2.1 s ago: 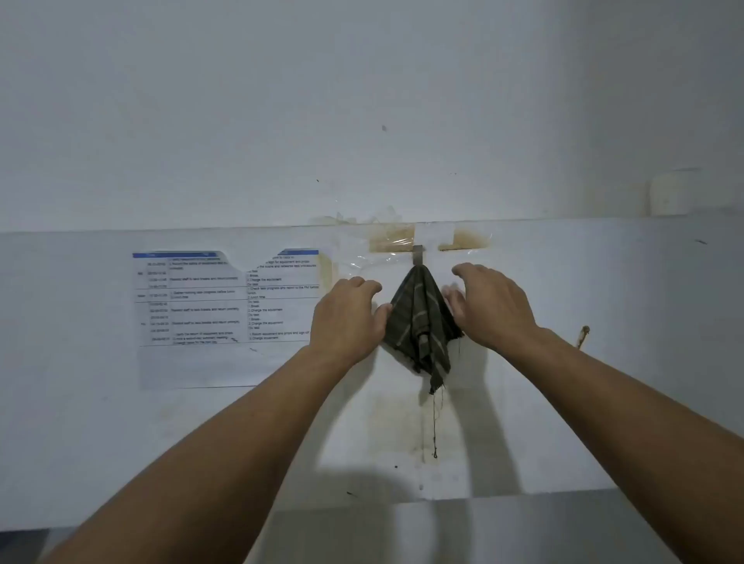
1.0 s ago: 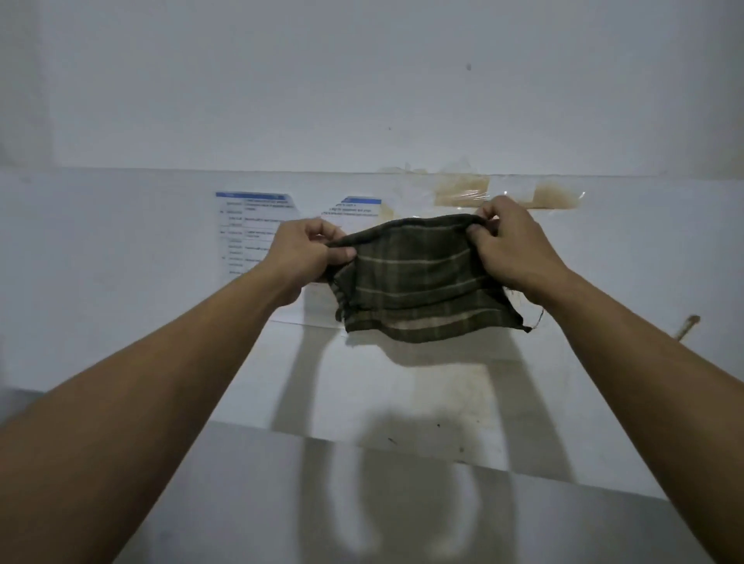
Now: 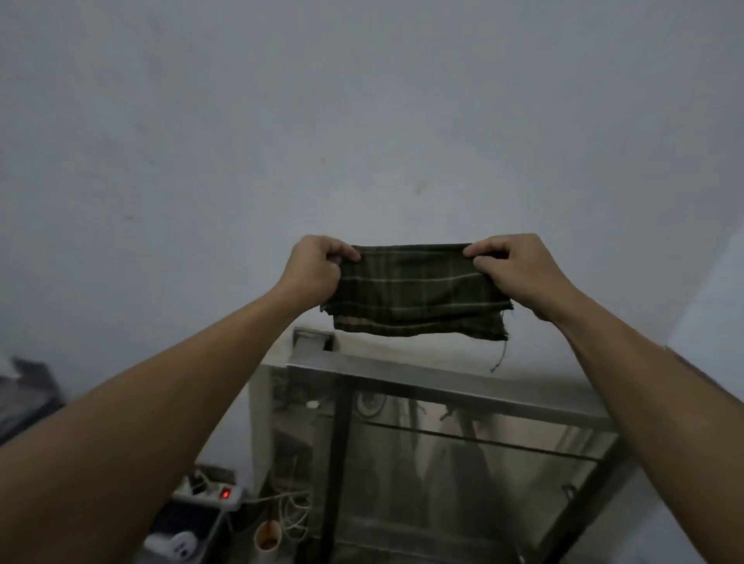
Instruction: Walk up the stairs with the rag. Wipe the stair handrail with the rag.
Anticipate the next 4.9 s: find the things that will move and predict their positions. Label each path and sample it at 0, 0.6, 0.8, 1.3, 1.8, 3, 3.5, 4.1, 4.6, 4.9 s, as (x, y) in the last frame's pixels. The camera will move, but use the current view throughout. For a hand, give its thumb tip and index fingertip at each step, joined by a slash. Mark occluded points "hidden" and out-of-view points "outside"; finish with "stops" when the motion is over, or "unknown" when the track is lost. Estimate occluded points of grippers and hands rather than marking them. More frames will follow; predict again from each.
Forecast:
green plaid rag: (416, 290) outside outside hidden hidden hidden hidden hidden hidden hidden
left hand: (333, 254)/(357, 260) outside outside unknown
right hand: (477, 258)/(461, 253) (8, 290)/outside outside unknown

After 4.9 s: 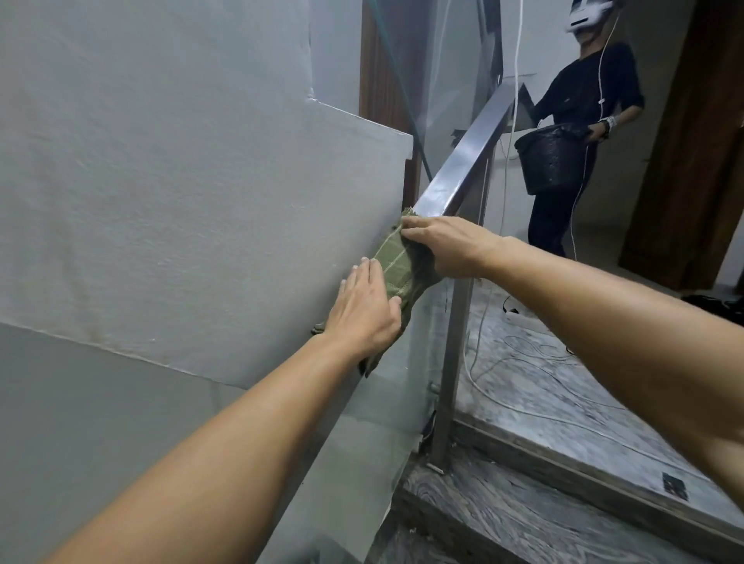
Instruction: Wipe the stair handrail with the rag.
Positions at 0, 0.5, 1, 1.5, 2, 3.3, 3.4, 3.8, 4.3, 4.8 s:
green plaid rag: (400, 271) (385, 292) (308, 424) outside outside hidden hidden hidden hidden hidden
left hand: (395, 296)/(375, 267) (379, 328)/(357, 283) (303, 471)/(254, 416) outside outside unknown
right hand: (434, 257)/(404, 232) (418, 270)/(383, 241) (355, 395)/(304, 350) outside outside unknown

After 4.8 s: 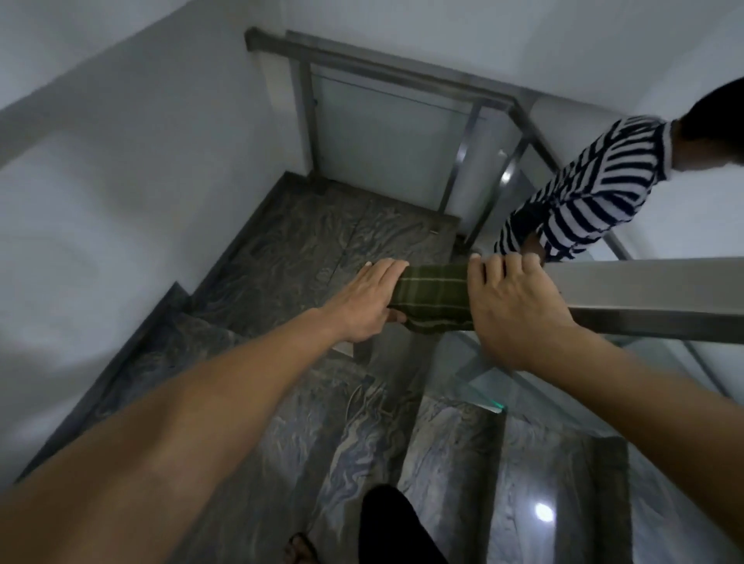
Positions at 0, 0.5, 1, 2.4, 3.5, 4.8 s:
green plaid rag: (435, 297) (416, 294) (393, 287) (365, 297) (358, 337) (355, 319)
left hand: (404, 312)/(406, 260) (389, 315)/(399, 264) (362, 278)/(401, 266) (366, 300)/(393, 278) (356, 325)/(381, 330) (351, 306)/(378, 310)
right hand: (472, 300)/(477, 245) (449, 309)/(456, 251) (433, 305)/(445, 262) (355, 301)/(360, 308) (348, 344)/(360, 360) (346, 325)/(351, 354)

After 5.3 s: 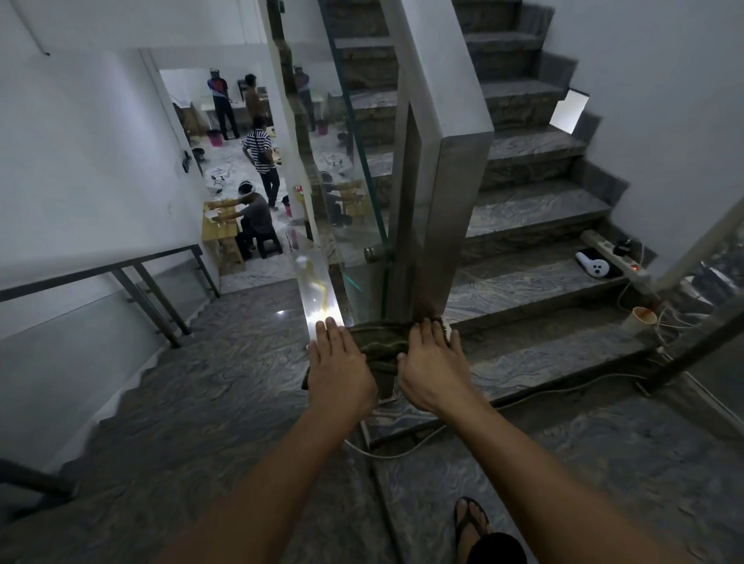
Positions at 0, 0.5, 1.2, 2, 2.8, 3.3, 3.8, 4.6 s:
green plaid rag: (381, 349) (384, 351) (356, 341) (329, 307) (315, 272) (316, 289) (340, 343) (467, 345)
left hand: (362, 356)/(339, 320) (358, 360)/(347, 332) (337, 332)/(334, 296) (313, 304)/(324, 275) (305, 263)/(314, 243) (307, 286)/(312, 261) (327, 332)/(318, 307) (437, 351)/(454, 322)
right hand: (401, 352)/(417, 321) (414, 360)/(428, 324) (380, 363)/(363, 338) (317, 346)/(331, 311) (299, 306)/(315, 274) (300, 335)/(310, 297) (351, 379)/(355, 333) (503, 365)/(486, 346)

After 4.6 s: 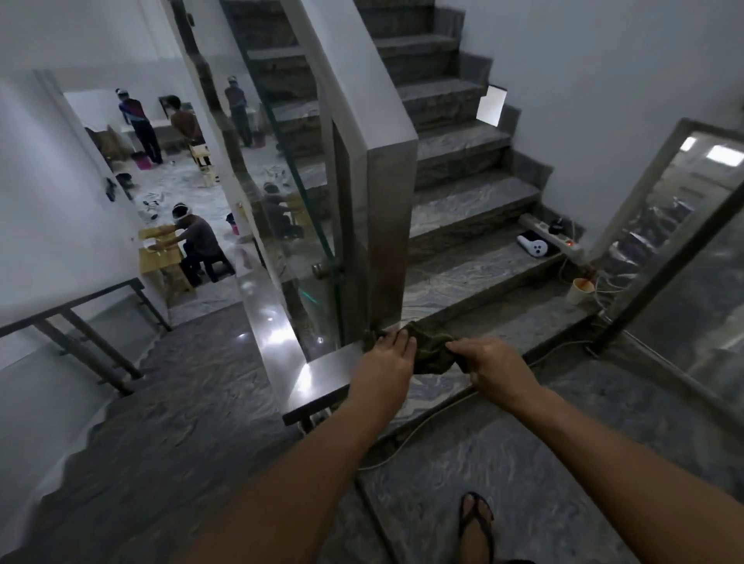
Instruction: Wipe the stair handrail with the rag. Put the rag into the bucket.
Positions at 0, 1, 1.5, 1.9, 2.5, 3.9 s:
green plaid rag: (428, 348) outside outside outside outside outside
left hand: (400, 360)/(412, 327) (711, 213)/(708, 220) outside outside outside outside
right hand: (465, 362)/(446, 346) outside outside outside outside outside

